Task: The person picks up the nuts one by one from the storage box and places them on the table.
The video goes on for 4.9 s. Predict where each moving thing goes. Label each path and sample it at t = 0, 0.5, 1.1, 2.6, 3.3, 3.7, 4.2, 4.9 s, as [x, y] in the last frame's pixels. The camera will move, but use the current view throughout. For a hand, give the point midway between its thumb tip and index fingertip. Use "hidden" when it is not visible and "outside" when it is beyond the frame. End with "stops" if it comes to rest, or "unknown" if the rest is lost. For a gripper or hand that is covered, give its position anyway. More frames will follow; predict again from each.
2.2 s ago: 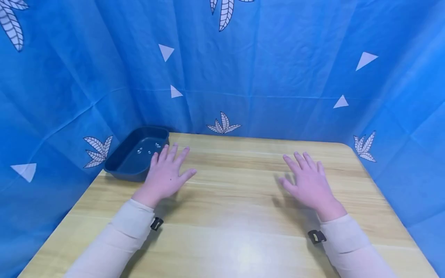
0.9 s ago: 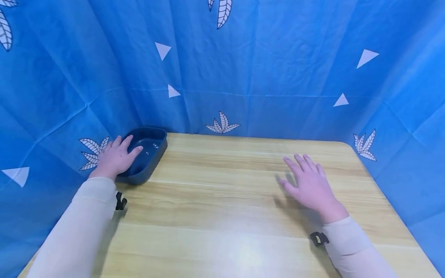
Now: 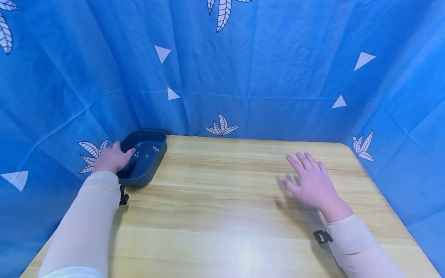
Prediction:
dark blue storage box: [138, 158] [142, 159] hidden [184, 175] [200, 182] [205, 189] [211, 196] [221, 200]
right hand: [283, 168] [282, 168] [282, 169] [278, 169] [275, 169] stops

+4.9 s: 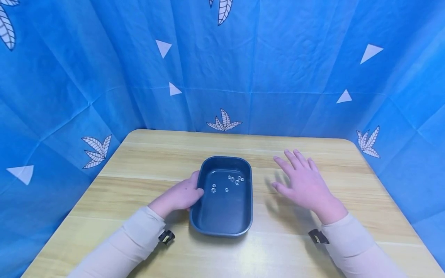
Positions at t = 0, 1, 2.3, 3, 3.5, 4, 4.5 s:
dark blue storage box: [222, 196] [234, 199] stops
left hand: [199, 180] [210, 168] stops

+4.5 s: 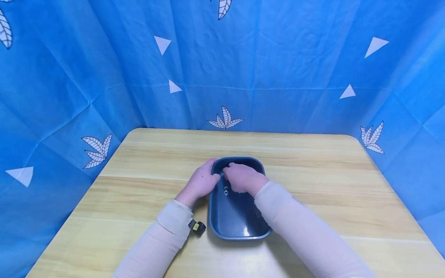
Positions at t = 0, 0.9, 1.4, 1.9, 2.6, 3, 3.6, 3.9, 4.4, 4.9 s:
small silver nut: hidden hidden hidden hidden [241, 176] [247, 169] [257, 168] [264, 164] [275, 158] [273, 159]
right hand: [226, 181] [226, 181] [233, 185] [236, 185] [239, 178] [246, 173] [256, 169] [263, 165] [276, 160] [273, 160]

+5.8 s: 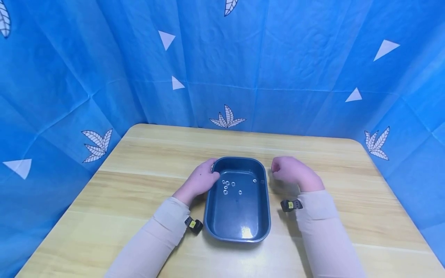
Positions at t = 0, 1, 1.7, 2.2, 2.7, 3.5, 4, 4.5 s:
right hand: [272, 175] [270, 178] [272, 171] [265, 170] [251, 172] [230, 178] [225, 187] [224, 193]

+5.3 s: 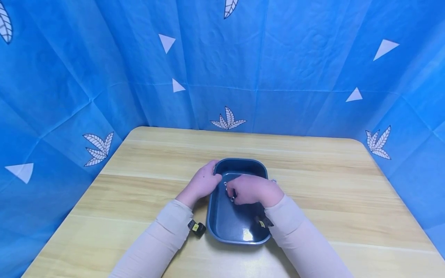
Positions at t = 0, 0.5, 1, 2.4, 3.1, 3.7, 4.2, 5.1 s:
small silver nut: [232, 199] [233, 203] [234, 200] [252, 178] [273, 170] [283, 171] [284, 175] [280, 181]
right hand: [231, 199] [234, 201] [235, 200] [252, 180] [275, 171] [285, 173] [288, 177] [281, 181]

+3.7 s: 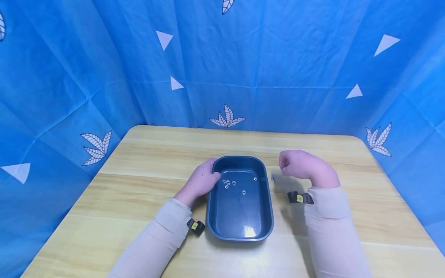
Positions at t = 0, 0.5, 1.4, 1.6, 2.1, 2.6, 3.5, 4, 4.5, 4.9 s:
small silver nut: [282, 169] [283, 173] [280, 179] stops
right hand: [284, 171] [288, 175] [281, 179] [282, 179] [282, 177] [273, 169] [238, 174] [233, 186] [238, 193] [241, 195]

